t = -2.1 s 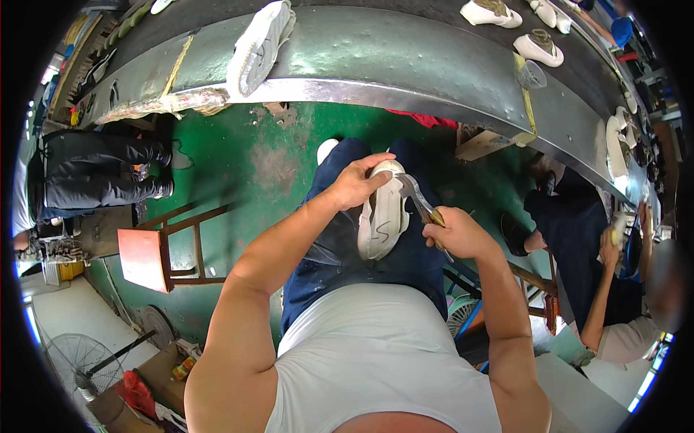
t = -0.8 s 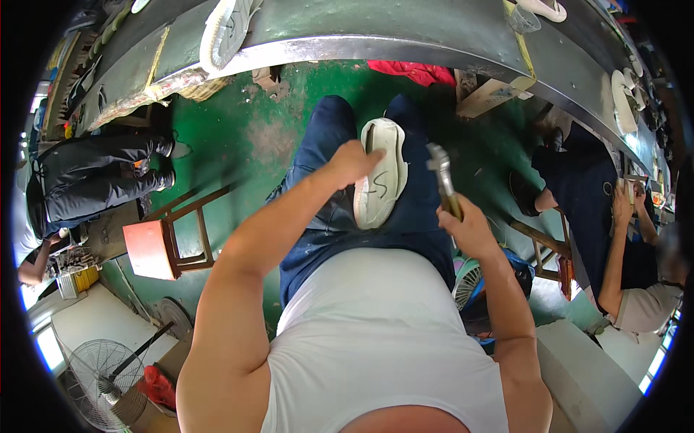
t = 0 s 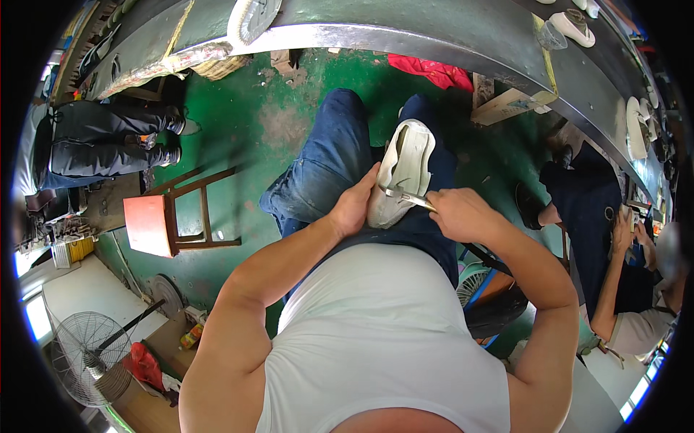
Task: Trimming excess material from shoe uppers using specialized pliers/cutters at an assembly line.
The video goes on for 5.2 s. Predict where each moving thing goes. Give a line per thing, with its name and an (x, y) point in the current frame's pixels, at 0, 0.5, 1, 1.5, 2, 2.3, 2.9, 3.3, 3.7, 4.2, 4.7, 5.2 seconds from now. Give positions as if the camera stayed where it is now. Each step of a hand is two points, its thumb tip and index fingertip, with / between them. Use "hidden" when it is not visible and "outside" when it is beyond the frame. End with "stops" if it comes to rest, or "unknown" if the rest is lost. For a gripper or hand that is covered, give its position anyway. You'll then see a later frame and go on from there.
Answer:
metal lasting pliers: (412, 198) (417, 181) (442, 177) (425, 165) (464, 196) (453, 191) (434, 187) (410, 182) (420, 192) (431, 141) (438, 184) (405, 201)
white shoe with olive tongue: (401, 174) (409, 164) (411, 163) (403, 168) (406, 147) (392, 180) (408, 182) (394, 173) (396, 180) stops
left hand: (380, 180)/(391, 167) (387, 169)/(386, 150) (400, 180)/(413, 152) (389, 188)/(373, 160) (386, 165)/(382, 118) (423, 152)/(415, 134) (393, 175)/(392, 174) (393, 146)/(400, 141) (406, 157)/(405, 148) (413, 157)/(408, 154) (410, 161)/(409, 157) (409, 162)/(409, 158)
right hand: (437, 218)/(436, 205) (442, 199)/(438, 173) (452, 201)/(453, 194) (432, 189)/(438, 191) (451, 217)/(448, 210) (447, 222)/(446, 212) (443, 212)/(450, 216) (407, 201)/(414, 206) (416, 207)/(414, 219) (438, 165)/(442, 179) (446, 208)/(448, 206) (421, 218)/(427, 210)

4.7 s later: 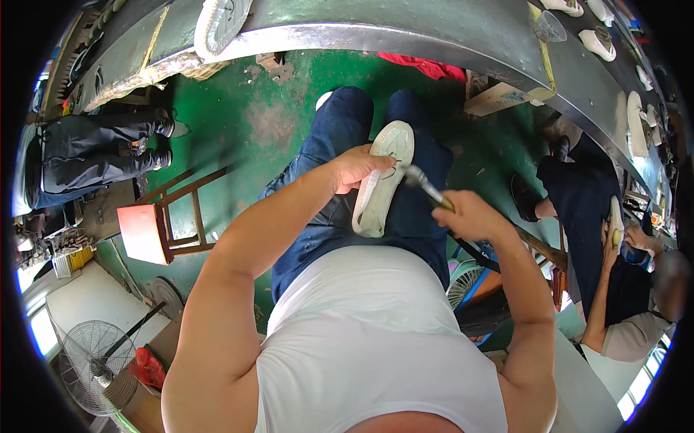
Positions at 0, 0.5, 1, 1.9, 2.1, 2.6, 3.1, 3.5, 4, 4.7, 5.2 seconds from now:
metal lasting pliers: (426, 186) (392, 204) (395, 234) (409, 197) (433, 193) (435, 186) (436, 183) (440, 190) (402, 172) (397, 163) (401, 143)
white shoe with olive tongue: (383, 180) (382, 182) (387, 179) (390, 174) (378, 179) outside outside stops
white shoe with olive tongue: (221, 25) (221, 25) (221, 25) (221, 25) (221, 25) (221, 25) outside (367, 176) (368, 184) (367, 185) (375, 183)
left hand: (396, 163)/(396, 157) (395, 164)/(396, 158) (391, 188)/(382, 155) (382, 224)/(364, 164) (366, 209)/(373, 168) outside outside (374, 152)/(370, 111) (371, 143)/(373, 119) (371, 145)/(374, 121) (381, 150)/(385, 120)
right hand: (435, 212)/(437, 208) (409, 222)/(415, 213) (416, 248)/(422, 244) (410, 226)/(419, 223) (429, 212)/(430, 220) (435, 200)/(426, 212) (437, 199)/(428, 208) (429, 219)/(425, 211) (398, 204)/(391, 201) (403, 190)/(408, 185) (412, 165)/(420, 170)

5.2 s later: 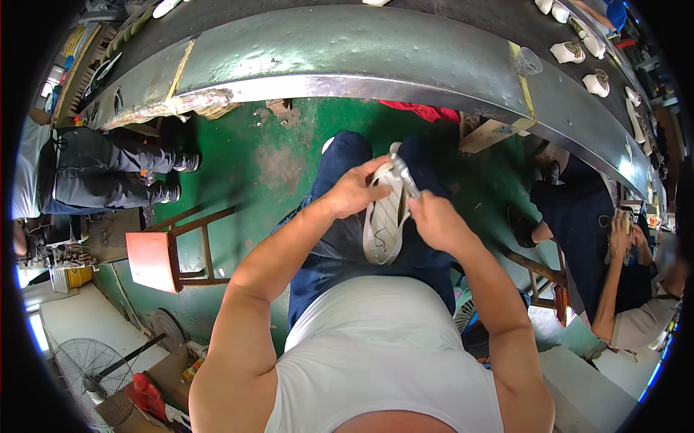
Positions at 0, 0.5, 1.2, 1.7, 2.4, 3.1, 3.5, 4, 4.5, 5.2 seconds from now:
metal lasting pliers: (407, 178) (427, 185) (413, 229) (403, 224) (407, 187) (442, 225) (435, 228) (424, 217) (417, 208) (413, 214)
white shoe with olive tongue: (385, 214) (389, 210) (401, 212) (396, 204) (397, 205) (392, 182) (393, 212) (399, 213) (392, 213) (391, 209)
left hand: (389, 186)/(391, 159) (375, 199)/(380, 189) (388, 243)/(387, 201) (366, 196)/(378, 201) (395, 221)/(397, 192) (376, 199)/(368, 154) (396, 210)/(396, 186) (395, 208)/(387, 212) (381, 192)/(391, 188) (398, 187)/(396, 182)
right hand: (417, 196)/(424, 201) (403, 211)/(424, 207) (430, 245)/(429, 227) (417, 241)/(422, 231) (414, 203)/(426, 204) (433, 247)/(431, 238) (438, 249)/(436, 241) (432, 235)/(435, 238) (427, 220)/(438, 217) (407, 228)/(408, 241)

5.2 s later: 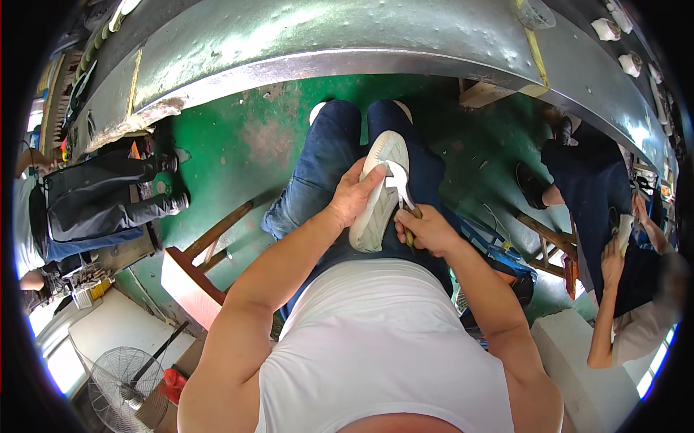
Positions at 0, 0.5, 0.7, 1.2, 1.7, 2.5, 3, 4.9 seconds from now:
metal lasting pliers: (403, 195) (406, 195) (412, 200) (410, 155) (411, 164) (390, 208) (409, 226) (440, 169)
left hand: (382, 168)/(384, 159) (385, 170)/(391, 164) (389, 168)/(392, 165) (398, 175)/(392, 170) (399, 181)/(391, 171) (392, 178)/(392, 169) (391, 207)/(379, 166) (398, 198)/(396, 176)
right hand: (398, 212)/(399, 226) (402, 214)/(405, 225) (408, 214)/(409, 229) (418, 172)/(432, 180) (418, 182)/(433, 188) (412, 222)/(419, 214) (424, 244)/(433, 239) (438, 200)/(431, 199)

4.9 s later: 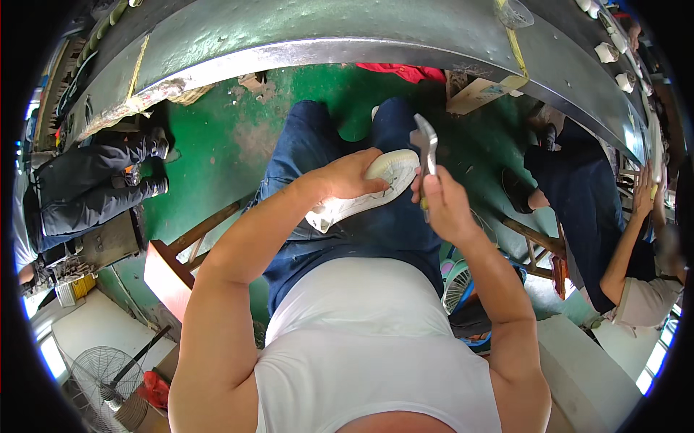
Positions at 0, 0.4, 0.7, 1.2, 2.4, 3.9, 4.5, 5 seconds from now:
metal lasting pliers: (427, 155) (464, 175) (456, 141) (420, 117) (423, 190) (423, 200) (417, 172) (497, 145)
white shoe with olive tongue: (365, 189) (375, 195) (372, 196) (366, 216) (379, 195) (385, 197) (379, 203) (371, 177)
left hand: (386, 186)/(384, 167) (391, 182)/(381, 164) (388, 184)/(379, 165) (390, 182)/(383, 157) (384, 171)/(384, 163) (402, 176)/(390, 161) (404, 186)/(392, 171) (380, 163)/(367, 143)
right hand: (425, 183)/(419, 185) (443, 192)/(441, 188) (453, 121)/(439, 141) (430, 96)/(419, 117) (428, 209)/(425, 220) (425, 210)/(436, 205) (424, 186)/(431, 192) (491, 157)/(490, 159)

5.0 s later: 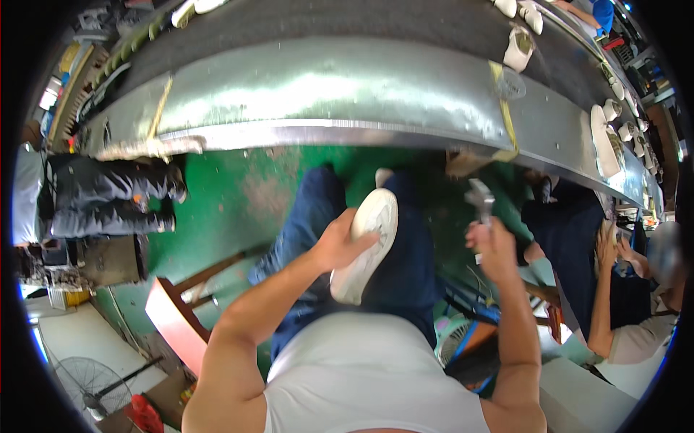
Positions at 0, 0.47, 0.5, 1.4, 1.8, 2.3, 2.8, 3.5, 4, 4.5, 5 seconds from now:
metal lasting pliers: (481, 211) (546, 115) (544, 115) (552, 142) (546, 130) (537, 116) (505, 206) (378, 257) (377, 246) (382, 244) (386, 225)
white shoe with olive tongue: (365, 246) outside outside (256, 23) stops
white shoe with marked insole: hidden outside outside outside outside (289, 64) (304, 90) (349, 252) (353, 252) (355, 254) (363, 253)
white shoe with marked insole: hidden outside outside outside outside (260, 50) (244, 76) stops
left hand: (373, 234)/(363, 214) outside outside outside outside (269, 78)/(244, 72) (342, 65)/(330, 49) (343, 224)/(344, 199) (349, 222)/(353, 199) (353, 224)/(359, 204) (366, 223)/(372, 202)
right hand: (476, 224)/(475, 224) (547, 123)/(559, 126) (547, 123)/(559, 125) (553, 147)/(563, 148) (549, 139)/(559, 138) (538, 126)/(551, 131) (490, 227)/(495, 220) (374, 282)/(370, 278) (376, 269)/(371, 269) (387, 265)/(395, 259) (388, 244)/(399, 250)

